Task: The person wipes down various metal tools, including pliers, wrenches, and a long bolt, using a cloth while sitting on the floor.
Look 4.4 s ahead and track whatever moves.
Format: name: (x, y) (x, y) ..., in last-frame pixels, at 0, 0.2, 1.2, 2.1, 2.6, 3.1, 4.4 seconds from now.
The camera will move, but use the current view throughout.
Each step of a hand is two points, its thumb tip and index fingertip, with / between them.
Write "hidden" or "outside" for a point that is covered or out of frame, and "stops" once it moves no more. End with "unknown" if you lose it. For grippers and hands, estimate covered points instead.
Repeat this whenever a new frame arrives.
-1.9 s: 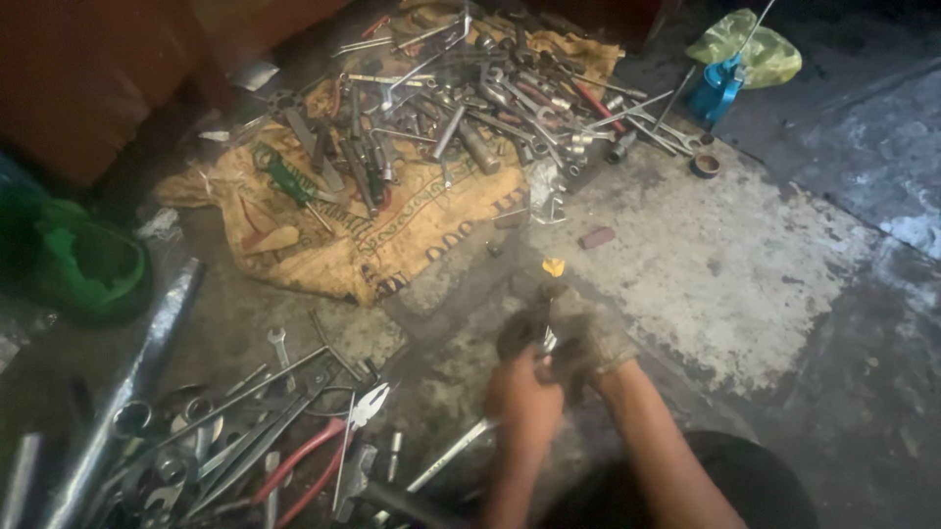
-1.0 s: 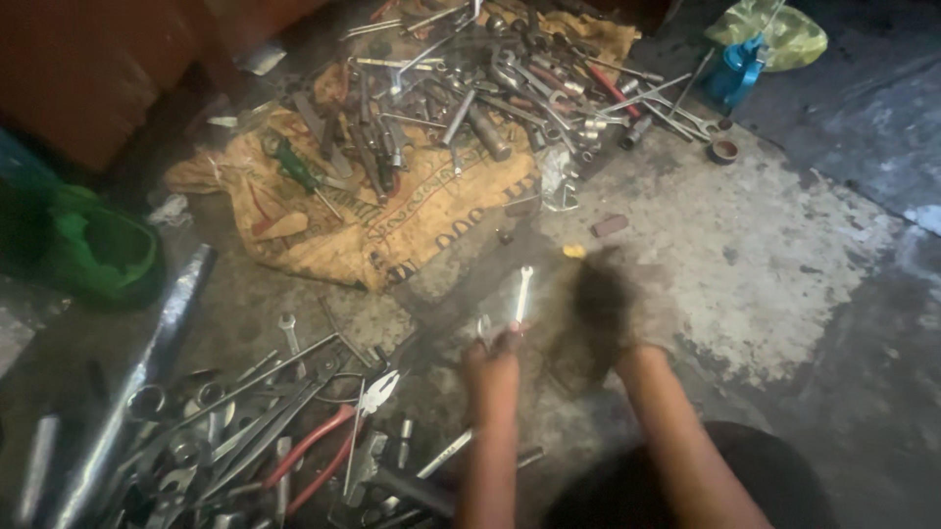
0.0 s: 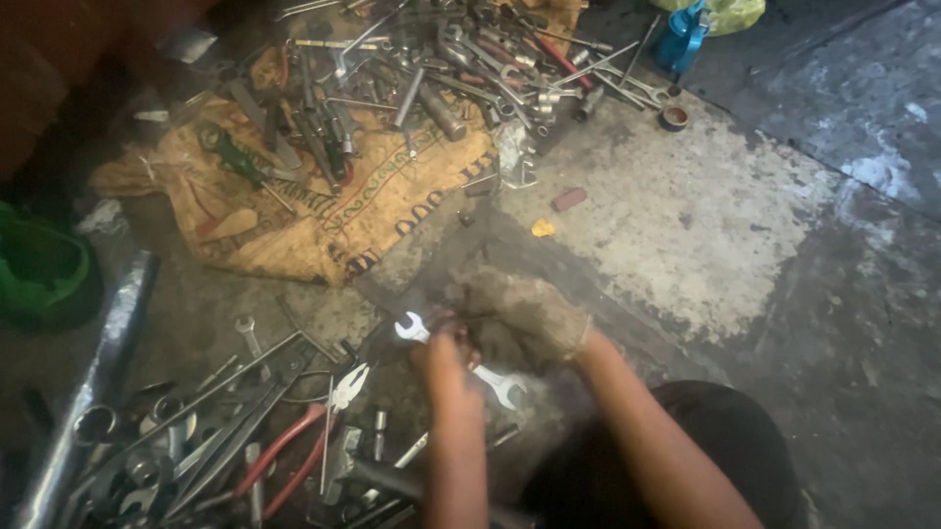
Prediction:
dirty grey-brown cloth: (515, 312) (531, 318) (559, 312) (513, 329) (528, 320) (544, 313) (546, 305)
large silver open-ended wrench: (462, 360) (476, 365) (222, 441) (431, 331) (440, 328) (471, 309) (526, 268)
left hand: (452, 313)/(454, 313) (470, 320)/(469, 316) outside/(101, 470) (401, 302)/(409, 305) (383, 320)/(402, 326) (420, 307)/(433, 323) (500, 311)/(493, 307)
right hand: (505, 317)/(482, 298) (509, 313)/(500, 307) (560, 297)/(571, 276) (495, 337)/(483, 320) (487, 325)/(467, 299) (530, 286)/(520, 281) (523, 284)/(526, 276)

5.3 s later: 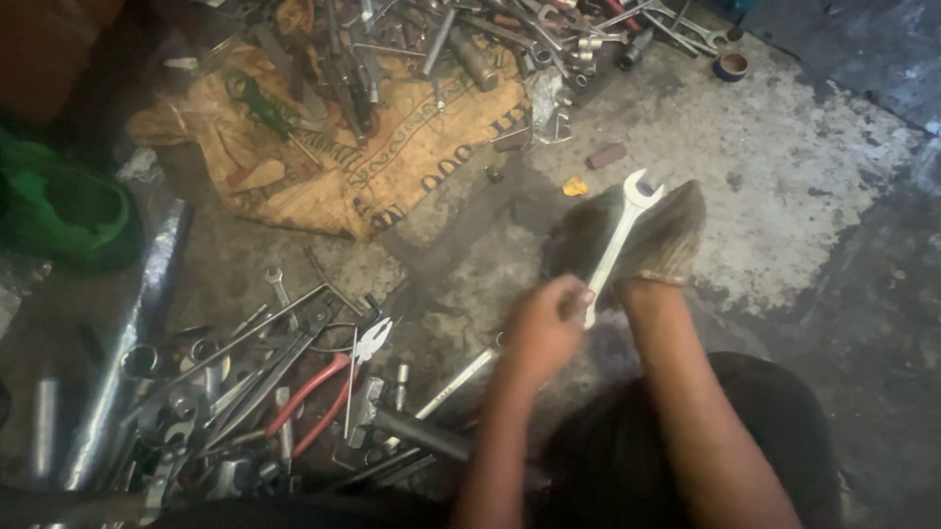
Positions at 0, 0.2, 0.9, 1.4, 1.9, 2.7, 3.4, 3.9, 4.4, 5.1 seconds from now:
dirty grey-brown cloth: (640, 238) (628, 238) (612, 223) (561, 269) (550, 279) (629, 239) (577, 248) (563, 236) (626, 259) (683, 250)
large silver open-ended wrench: (615, 247) (601, 247) (587, 234) (440, 250) (508, 279) (292, 366) (342, 407) stops
left hand: (592, 295)/(586, 293) (583, 293)/(577, 291) (574, 293)/(566, 291) (496, 255)/(492, 252) (500, 267)/(494, 270) (326, 291)/(341, 292) (574, 287)/(560, 245) (575, 292)/(576, 255) (678, 334)/(687, 302) (618, 303)/(628, 282)
right hand: (645, 202)/(678, 187) (617, 202)/(633, 188) (576, 225)/(601, 208) (549, 253)/(549, 238) (516, 267)/(525, 252) (604, 215)/(639, 202) (534, 238)/(545, 233) (555, 222)/(558, 216) (606, 236)/(603, 229) (672, 193)/(671, 182)

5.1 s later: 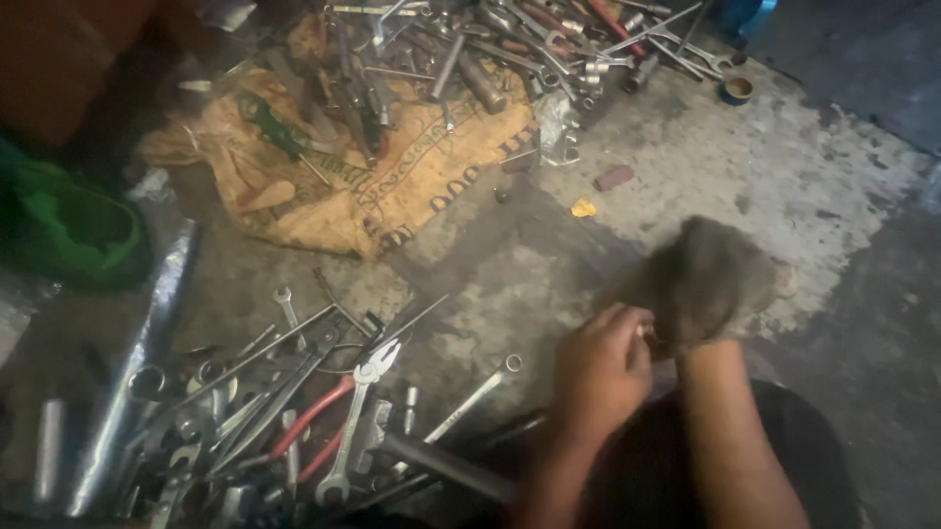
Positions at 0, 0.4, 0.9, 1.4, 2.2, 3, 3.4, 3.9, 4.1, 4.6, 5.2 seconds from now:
dirty grey-brown cloth: (703, 282) (721, 226) (567, 172) (573, 177) (594, 161) (608, 251) (577, 283) (561, 261) (560, 269) (561, 289) (579, 277)
left hand: (639, 336)/(649, 315) (618, 320)/(621, 298) (591, 300)/(589, 283) (587, 303)/(586, 289) (581, 307)/(576, 294) (562, 303)/(556, 288) (562, 302)/(549, 285) (531, 298)/(526, 286) (534, 300)/(529, 290) (544, 305)/(540, 295) (556, 304)/(550, 293)
right hand: (689, 223)/(687, 212) (678, 170)/(679, 159) (539, 187)/(538, 154) (546, 172)/(555, 159) (606, 124)/(611, 98) (645, 237)/(618, 231) (577, 255)/(570, 256) (575, 266)/(576, 240) (563, 272)/(565, 257) (555, 273)/(568, 258) (560, 262)/(569, 257)

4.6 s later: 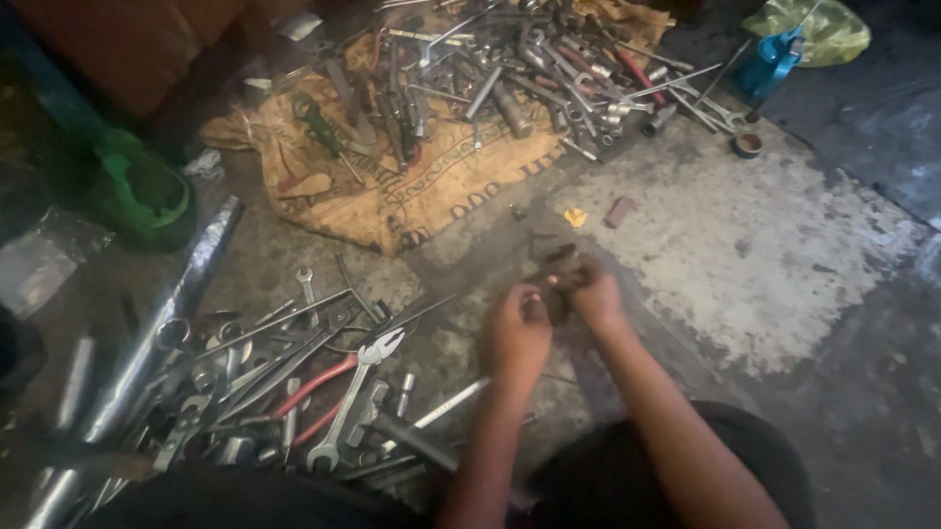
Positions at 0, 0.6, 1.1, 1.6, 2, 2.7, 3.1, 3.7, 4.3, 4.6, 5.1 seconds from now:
dirty grey-brown cloth: (556, 291) (573, 281) (560, 271) (565, 304) (561, 290) (547, 295) (540, 289) (551, 287) (555, 282) (548, 285) (541, 284)
left hand: (536, 299)/(534, 290) (548, 300)/(544, 290) (550, 295)/(536, 280) (558, 305)/(549, 295) (556, 323)/(560, 318) (521, 295)/(511, 273) (517, 292)/(499, 288) (536, 301)/(525, 280) (561, 315)/(551, 283) (533, 290)/(518, 281) (508, 284)/(504, 275)
right hand: (553, 278)/(567, 266) (558, 268)/(568, 264) (553, 269)/(553, 270) (554, 275)/(546, 277) (555, 269)/(559, 275) (561, 257)/(558, 268) (550, 267)/(554, 276) (547, 276)/(561, 274) (549, 269)/(559, 268) (552, 263)/(559, 262) (564, 265)/(556, 261)

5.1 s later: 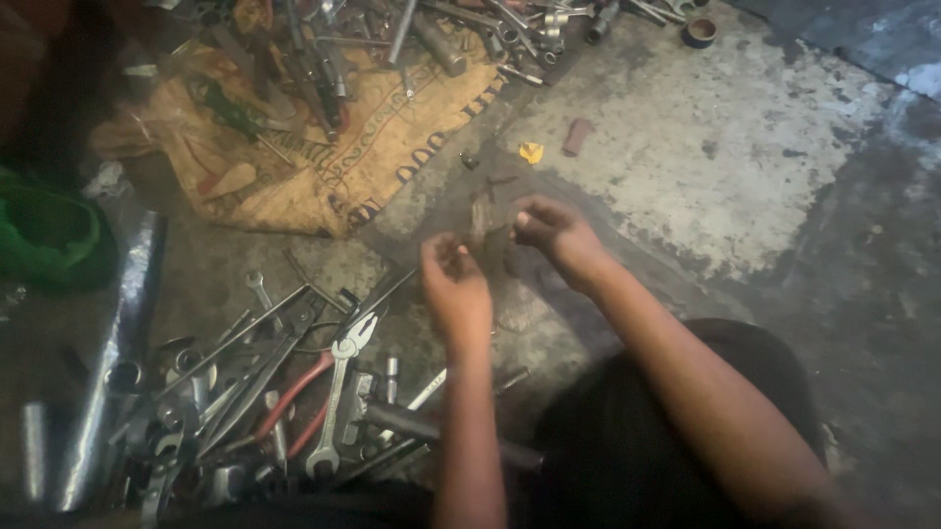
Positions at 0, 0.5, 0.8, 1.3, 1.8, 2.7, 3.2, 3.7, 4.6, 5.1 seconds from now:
dirty grey-brown cloth: (497, 242) (542, 225) (547, 217) (512, 229) (511, 244) (528, 235) (558, 228) (513, 264) (497, 243) (485, 250)
clear plastic wrapper: hidden hidden hidden hidden (441, 253) (449, 260) hidden hidden (446, 196) (446, 196)
left hand: (462, 250)/(456, 241) (383, 308)/(366, 300) (369, 316)/(337, 295) (508, 237)/(495, 234) (492, 243)/(484, 244) (522, 268)/(483, 237) (483, 257)/(475, 246) (450, 238)/(472, 222) (437, 270)/(381, 215) (474, 249)/(433, 185)
right hand: (518, 217)/(509, 215) (589, 168)/(586, 170) (591, 167)/(585, 166) (533, 212)/(516, 208) (518, 216)/(513, 221) (552, 197)/(555, 186) (594, 170)/(592, 156) (541, 233)/(511, 249) (559, 194)/(542, 195) (505, 266)/(507, 287)

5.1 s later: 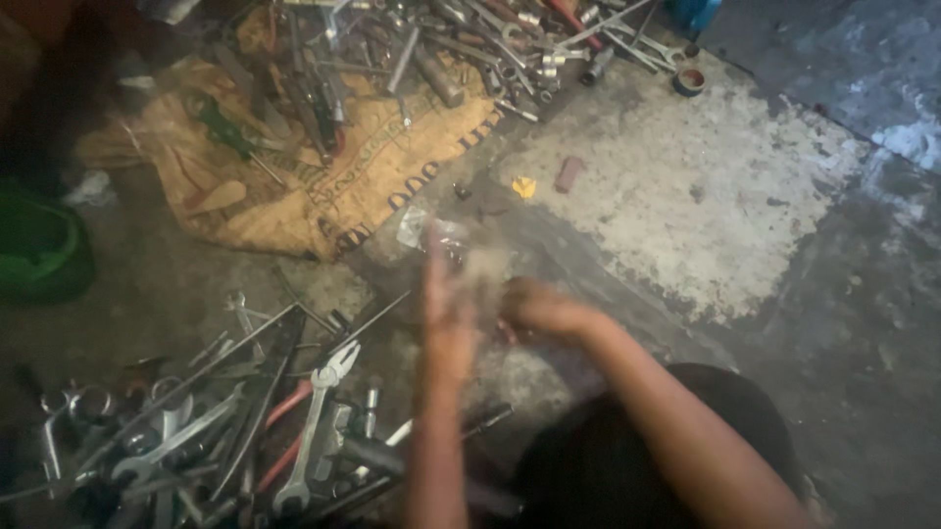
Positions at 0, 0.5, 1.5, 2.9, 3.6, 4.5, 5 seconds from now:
dirty grey-brown cloth: (482, 291) (713, 261) (681, 200) (574, 284) (548, 284) (598, 242) (546, 285)
long metal bolt: hidden hidden hidden (547, 254) (520, 240) (585, 252) (508, 226)
left hand: (474, 294)/(435, 227) (601, 347)/(626, 312) (344, 114)/(309, 110) (545, 324)/(540, 313) (511, 323)/(505, 299) (567, 338)/(560, 309) (491, 307)/(488, 287)
right hand: (501, 305)/(502, 326) (701, 178)/(674, 181) (705, 161)/(687, 160) (549, 226)/(545, 225) (521, 244)/(520, 253) (610, 176)/(585, 185) (515, 271)/(508, 265)

